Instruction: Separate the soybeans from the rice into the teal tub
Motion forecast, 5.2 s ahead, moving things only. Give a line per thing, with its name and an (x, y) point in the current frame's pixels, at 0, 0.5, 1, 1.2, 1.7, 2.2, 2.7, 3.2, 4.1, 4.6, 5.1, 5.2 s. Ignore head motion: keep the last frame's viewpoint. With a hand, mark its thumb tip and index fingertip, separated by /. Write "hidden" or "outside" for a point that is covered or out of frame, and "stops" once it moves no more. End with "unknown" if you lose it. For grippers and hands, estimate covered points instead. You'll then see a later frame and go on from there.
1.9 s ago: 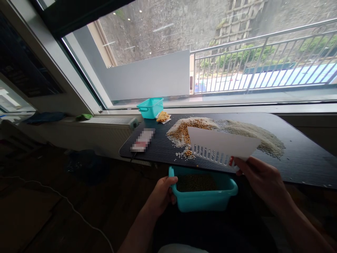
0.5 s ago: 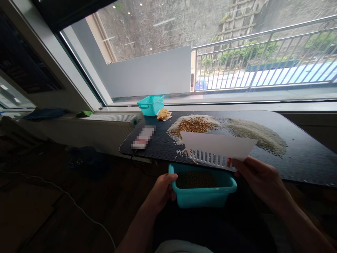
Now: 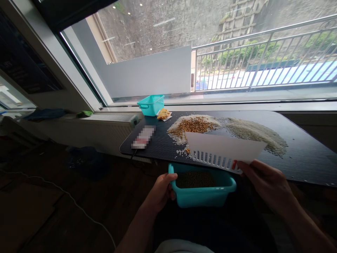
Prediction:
white slotted plastic scraper: (222, 150) (221, 140) (208, 136) (205, 140) (208, 139) (207, 142) (204, 144) (203, 148) (207, 144) (208, 143) (207, 145) (206, 146)
right hand: (236, 164)/(232, 163) (232, 152)/(231, 157) (219, 148)/(218, 153) (219, 149)/(218, 154) (221, 150)/(219, 155) (222, 152)/(220, 157) (219, 155)/(217, 158) (218, 156)/(215, 157) (222, 153)/(220, 157) stops

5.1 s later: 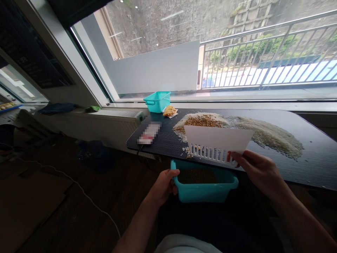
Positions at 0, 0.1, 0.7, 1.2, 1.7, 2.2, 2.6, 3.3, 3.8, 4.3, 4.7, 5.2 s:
white slotted plastic scraper: (216, 143) (215, 145) (210, 145) (213, 147) (209, 145) (208, 145) (200, 141) (232, 138) (222, 136) (218, 135) (225, 136) (220, 139)
teal plastic tub with soybeans: (204, 182) (204, 182) (205, 182) (204, 181) (202, 181) (201, 180) (193, 178) (205, 185) stops
left hand: (181, 169)/(175, 178) (181, 169)/(175, 178) (181, 169)/(174, 178) (180, 169)/(174, 178) (179, 169)/(173, 178) (178, 168)/(171, 178) (171, 167)/(164, 177) (179, 170)/(174, 179) (182, 170)/(176, 180) stops
right hand: (230, 154)/(228, 157) (230, 154)/(228, 158) (225, 153)/(224, 158) (229, 155)/(226, 156) (224, 153)/(223, 159) (223, 153)/(222, 157) (214, 150)/(213, 153) (244, 152)/(242, 155) (237, 147)/(234, 151) (234, 145)/(231, 148) (238, 145)/(237, 149) (235, 148)/(234, 150)

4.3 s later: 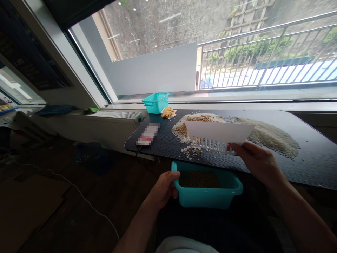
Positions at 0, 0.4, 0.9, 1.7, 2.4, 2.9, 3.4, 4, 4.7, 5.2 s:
white slotted plastic scraper: (216, 136) (223, 137) (218, 139) (223, 144) (226, 148) (220, 147) (217, 148) (215, 144) (228, 147) (221, 135)
right hand: (231, 145)/(229, 149) (235, 145)/(235, 149) (233, 148)/(231, 150) (237, 153)/(234, 156) (242, 159)/(239, 159) (235, 157)/(232, 158) (232, 158)/(230, 156) (227, 157)/(224, 157) (234, 163)/(235, 166) (230, 151)/(229, 153)

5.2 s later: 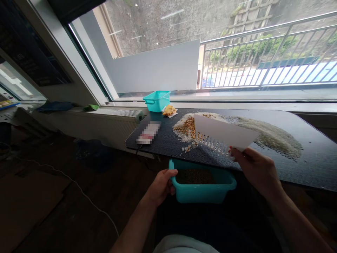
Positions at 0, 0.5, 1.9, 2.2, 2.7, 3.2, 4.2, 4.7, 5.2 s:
white slotted plastic scraper: (223, 135) (214, 135) (211, 140) (213, 139) (215, 144) (213, 149) (209, 145) (247, 138) (226, 129)
right hand: (232, 151)/(231, 153) (225, 149)/(224, 152) (225, 150)/(224, 155) (227, 151)/(225, 155) (229, 155)/(228, 158) (226, 160)/(223, 158) (223, 156)/(219, 156) (254, 151)/(252, 151) (238, 139)/(238, 146)

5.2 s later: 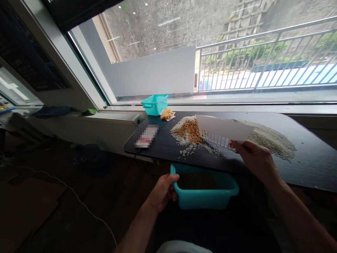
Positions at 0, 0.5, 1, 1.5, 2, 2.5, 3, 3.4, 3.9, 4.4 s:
white slotted plastic scraper: (222, 132) (194, 145) (192, 150) (204, 146) (227, 144) (263, 136) (256, 134) (250, 128) (219, 129) (209, 133)
right hand: (234, 142)/(235, 148) (204, 160)/(202, 164) (203, 164)/(201, 165) (213, 160)/(214, 163) (233, 159)/(236, 163) (268, 150)/(272, 157) (258, 147)/(261, 152) (257, 140)/(257, 144) (229, 138)/(230, 142) (220, 139)/(220, 141)

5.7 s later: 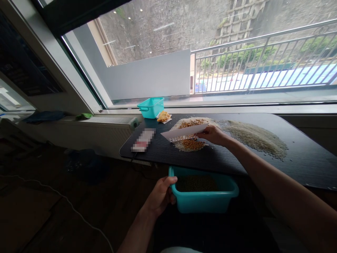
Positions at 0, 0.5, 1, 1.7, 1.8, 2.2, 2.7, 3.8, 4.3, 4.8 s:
white slotted plastic scraper: (184, 134) (189, 135) (211, 131) (222, 141) (219, 143) (214, 146) hidden (186, 146) (210, 129) (219, 112)
right hand: (196, 135)/(195, 135) (200, 138)/(199, 137) (221, 137)/(220, 138) (235, 154)/(235, 158) (232, 155)/(232, 159) (228, 157)/(227, 160) unknown

